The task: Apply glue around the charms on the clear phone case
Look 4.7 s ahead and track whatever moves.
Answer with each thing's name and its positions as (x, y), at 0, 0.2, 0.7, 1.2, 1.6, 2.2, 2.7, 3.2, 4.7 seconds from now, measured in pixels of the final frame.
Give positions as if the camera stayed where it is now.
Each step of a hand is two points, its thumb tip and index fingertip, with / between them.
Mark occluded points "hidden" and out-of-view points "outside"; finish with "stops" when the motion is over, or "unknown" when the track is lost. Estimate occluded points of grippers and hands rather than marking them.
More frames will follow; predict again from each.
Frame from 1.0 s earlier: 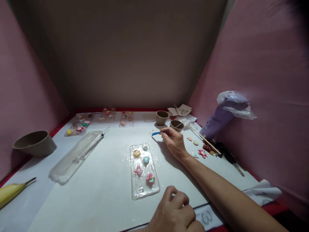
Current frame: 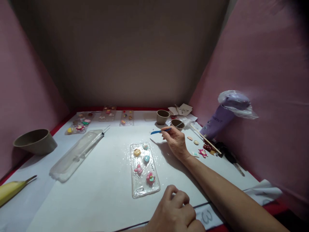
blue plastic tweezers: (160, 131) (157, 134) (155, 138) (154, 139) (154, 139) (155, 139) (161, 131) stops
right hand: (163, 132)/(161, 130) (161, 134)/(160, 132) (159, 139)/(156, 138) (159, 140)/(155, 139) (159, 140)/(155, 138) (159, 140)/(156, 138) (165, 132)/(163, 130) (168, 130)/(165, 129) (165, 132)/(162, 130)

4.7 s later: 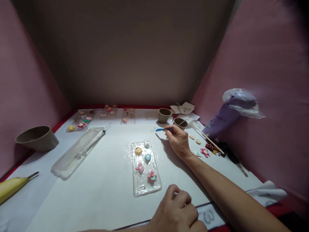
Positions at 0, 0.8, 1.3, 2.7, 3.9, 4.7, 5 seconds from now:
blue plastic tweezers: (164, 130) (164, 129) (163, 130) (162, 130) (154, 136) stops
right hand: (167, 130)/(164, 129) (168, 130)/(165, 129) (167, 130)/(164, 130) (165, 130)/(164, 128) (158, 136)/(155, 135) stops

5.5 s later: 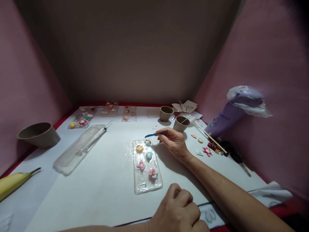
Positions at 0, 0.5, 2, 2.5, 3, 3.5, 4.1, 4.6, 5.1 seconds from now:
blue plastic tweezers: (155, 134) (155, 136) (153, 138) (154, 137) (154, 137) (152, 138) (151, 139) (154, 137) (154, 137)
right hand: (159, 135)/(156, 133) (159, 137)/(155, 135) (158, 140)/(153, 139) (159, 139)/(154, 138) (159, 139)/(154, 138) (159, 141)/(153, 140) (158, 142)/(151, 144) (160, 139)/(155, 138) (160, 139)/(155, 137)

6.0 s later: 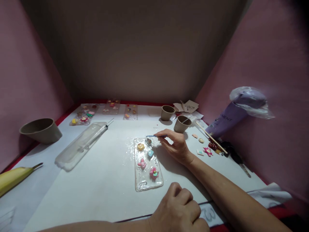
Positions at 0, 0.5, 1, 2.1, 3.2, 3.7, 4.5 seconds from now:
blue plastic tweezers: (155, 136) (159, 131) (167, 126) (162, 128) stops
left hand: (203, 213)/(195, 225) (202, 213)/(194, 224) (199, 216)/(193, 220) (197, 215)/(190, 217) (197, 214)/(190, 215) (198, 216)/(190, 216) (200, 216)/(191, 217)
right hand: (161, 138)/(156, 137) (164, 134)/(160, 131) (169, 126)/(168, 125) (165, 128)/(162, 126) stops

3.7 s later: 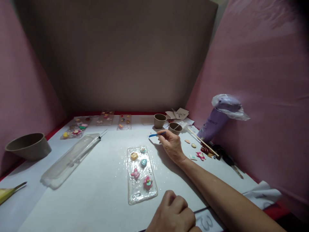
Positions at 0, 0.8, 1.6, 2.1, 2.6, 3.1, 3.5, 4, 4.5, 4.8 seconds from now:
blue plastic tweezers: (157, 135) (156, 135) (156, 135) (155, 134) (153, 137) (147, 139) (147, 138) (150, 138) (162, 128) (152, 134)
left hand: (196, 228)/(188, 229) (198, 226)/(189, 230) (197, 225)/(189, 230) (200, 225)/outside (199, 226)/(189, 230) (200, 222)/(188, 228) (201, 220)/(187, 228) (200, 222)/outside (200, 224)/outside (199, 225)/outside
right hand: (159, 135)/(157, 134) (159, 135)/(156, 134) (159, 135)/(156, 134) (159, 134)/(158, 132) (158, 135)/(157, 134) (156, 145)/(148, 144) (156, 145)/(148, 145) (156, 135)/(154, 134) (167, 126)/(166, 125) (155, 130)/(155, 129)

